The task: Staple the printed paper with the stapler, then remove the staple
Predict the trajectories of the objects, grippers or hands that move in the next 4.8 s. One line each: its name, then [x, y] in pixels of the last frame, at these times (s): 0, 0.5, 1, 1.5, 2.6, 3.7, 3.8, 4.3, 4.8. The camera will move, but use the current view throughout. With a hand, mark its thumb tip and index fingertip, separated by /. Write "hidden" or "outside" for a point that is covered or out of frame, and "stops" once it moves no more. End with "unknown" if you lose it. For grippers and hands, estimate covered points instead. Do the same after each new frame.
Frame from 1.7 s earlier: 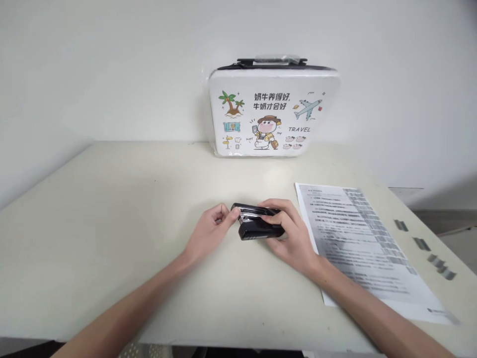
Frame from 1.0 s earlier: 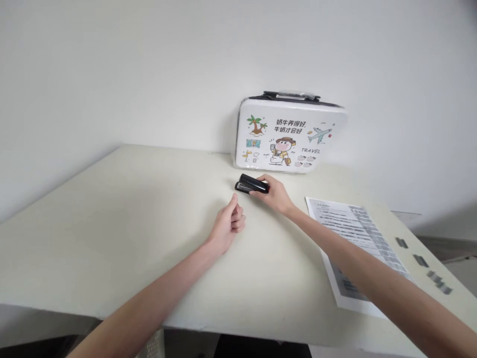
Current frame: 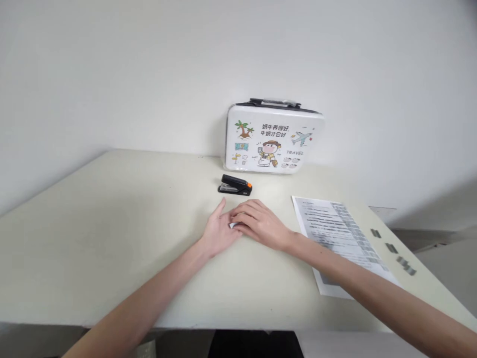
printed paper: [339, 242] [339, 242] [339, 242] [339, 242] [339, 242] [333, 241] [323, 244] [259, 267] [251, 266]
single strip of staples: [233, 226] [350, 238] [404, 252] [401, 256] stops
left hand: [227, 199]/[241, 207] [231, 195]/[246, 199] [232, 194]/[244, 196] [234, 196]/[243, 200] [231, 195]/[240, 203] [232, 193]/[240, 200] [235, 194]/[242, 203] [261, 233]/[260, 219] [253, 226]/[250, 210]
right hand: [235, 227]/[232, 226] [356, 245]/[349, 241] [408, 257]/[403, 252] [366, 262]/[363, 245] [361, 266]/[355, 249] [347, 269]/[351, 241] [339, 276]/[346, 244] [268, 299]/[283, 255] [285, 311]/[286, 270]

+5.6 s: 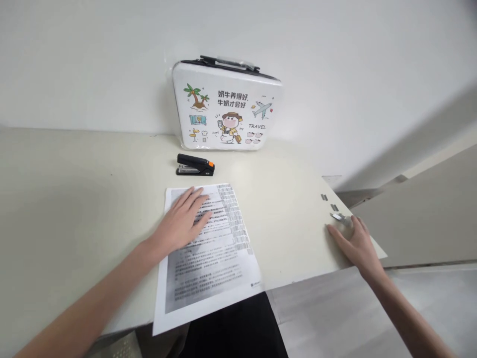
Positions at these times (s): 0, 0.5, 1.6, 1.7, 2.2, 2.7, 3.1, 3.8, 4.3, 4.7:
bunch of staple strips: [338, 216] [310, 192] [220, 173] [217, 173] [205, 172] [210, 175] [211, 176] [215, 174] stops
left hand: [210, 214]/[211, 199] [203, 216]/[207, 202] [203, 216]/[207, 202] [204, 216]/[207, 202] [204, 216]/[208, 201] [201, 217]/[206, 204] [199, 219]/[203, 205] [169, 204]/[154, 210] [165, 201]/[144, 205] [176, 196]/[154, 204]
right hand: [329, 225]/[349, 214] [298, 191]/[308, 185] [207, 175]/[208, 169] [205, 175]/[205, 168] [195, 178]/[195, 170] [199, 180]/[202, 172] [215, 175]/[220, 170] [244, 182]/[250, 193] [242, 189]/[257, 196] [244, 189]/[255, 195]

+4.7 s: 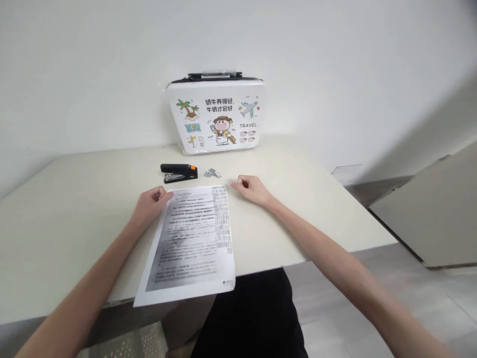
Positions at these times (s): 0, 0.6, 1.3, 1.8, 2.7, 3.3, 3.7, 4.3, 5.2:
black stapler with orange button: [179, 173] [179, 173] [179, 172] [190, 163] [259, 199] [257, 202] stops
left hand: [173, 195]/[156, 202] [174, 194]/[159, 202] [182, 175]/[176, 163] [196, 168]/[188, 160] [255, 207]/[253, 189] [228, 201]/[230, 193] [244, 211]/[241, 206] [227, 210]/[224, 207] [218, 174]/[217, 175]
right hand: [232, 185]/[245, 189] [232, 186]/[245, 190] [231, 189]/[243, 192] [236, 179]/[246, 185] [262, 177]/[260, 181] [263, 176]/[260, 180] [258, 177]/[257, 183] [255, 185]/[254, 192] [256, 181]/[257, 187]

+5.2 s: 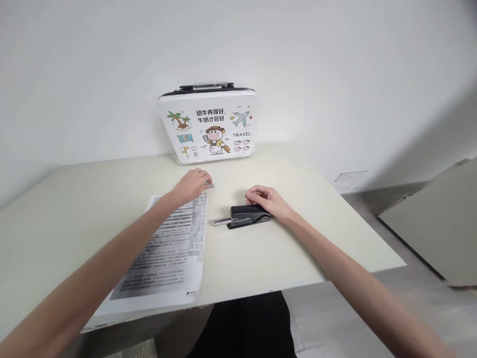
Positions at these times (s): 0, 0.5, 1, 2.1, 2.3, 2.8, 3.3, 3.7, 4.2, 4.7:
black stapler with orange button: [249, 216] [249, 216] [249, 216] [249, 216] [249, 216] [249, 216] [249, 216] [249, 216] [244, 224] [245, 228]
single strip of staples: hidden [200, 183] [222, 200] [214, 201] [219, 204] [222, 221] [221, 223] [221, 225] hidden hidden
left hand: [210, 186]/[210, 186] [209, 181]/[210, 181] [219, 203]/[221, 199] [218, 204]/[216, 201] [221, 207]/[221, 206] [223, 225]/[219, 227] [222, 229]/[218, 227] [216, 232]/[215, 230] [229, 236]/[225, 224] [218, 235]/[219, 216]
right hand: [245, 195]/[248, 201] [244, 197]/[247, 203] [245, 195]/[245, 194] [216, 199]/[221, 205] [228, 187]/[232, 198] [239, 178]/[244, 190] [238, 182]/[242, 190] [238, 185]/[238, 193] [237, 182]/[239, 191] [235, 186]/[237, 194]

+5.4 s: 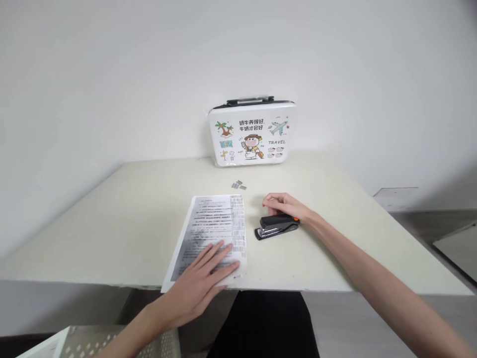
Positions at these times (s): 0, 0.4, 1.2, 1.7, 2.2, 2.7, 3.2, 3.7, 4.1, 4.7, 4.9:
black stapler with orange button: [277, 227] [277, 227] [274, 227] [273, 231] [273, 233] [275, 235] [290, 226] [284, 233] [317, 228] [330, 214] [333, 213]
printed paper: [210, 239] [226, 234] [230, 233] [233, 232] [235, 232] [236, 232] [236, 233] [227, 236] [225, 238] [279, 243] [296, 222]
left hand: [221, 283]/[240, 262] [240, 269]/[262, 253] [271, 242]/[266, 212] [273, 241]/[265, 212] [273, 241]/[263, 213] [273, 241]/[262, 213] [272, 241]/[262, 213] [268, 248]/[259, 216] [220, 249]/[219, 220] [265, 262]/[265, 229] [290, 240]/[284, 213]
right hand: [264, 203]/[266, 209] [264, 204]/[266, 208] [252, 204]/[248, 205] [250, 211]/[247, 208] [249, 216]/[247, 212] [251, 218]/[246, 210] [248, 220]/[242, 210] [275, 236]/[273, 227] [314, 234]/[318, 222] [337, 222]/[344, 213] [341, 220]/[348, 211]

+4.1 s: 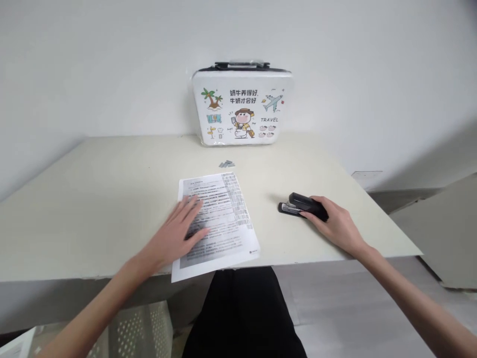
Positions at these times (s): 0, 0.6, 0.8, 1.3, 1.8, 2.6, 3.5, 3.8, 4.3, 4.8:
black stapler with orange button: [303, 208] [322, 194] [325, 193] [324, 190] [290, 181] [239, 181] [240, 183] [240, 182] [237, 186] [244, 175]
printed paper: [214, 222] [271, 223] [287, 202] [314, 184] [312, 188] stops
left hand: [209, 233]/[207, 203] [257, 242]/[256, 210] [281, 220]/[274, 194] [312, 198]/[302, 178] [248, 184]/[252, 182] [213, 169]/[216, 176] [191, 161]/[207, 165] [197, 164]/[211, 168] [206, 171]/[218, 175] [207, 179]/[209, 167]
right hand: [304, 213]/[307, 202] [326, 200]/[331, 192] [330, 198]/[335, 190] [328, 194]/[332, 187] [293, 184]/[297, 179] [243, 179]/[242, 177] [246, 180]/[246, 179] [246, 185]/[239, 179] [242, 189]/[232, 189] [252, 179]/[245, 173]

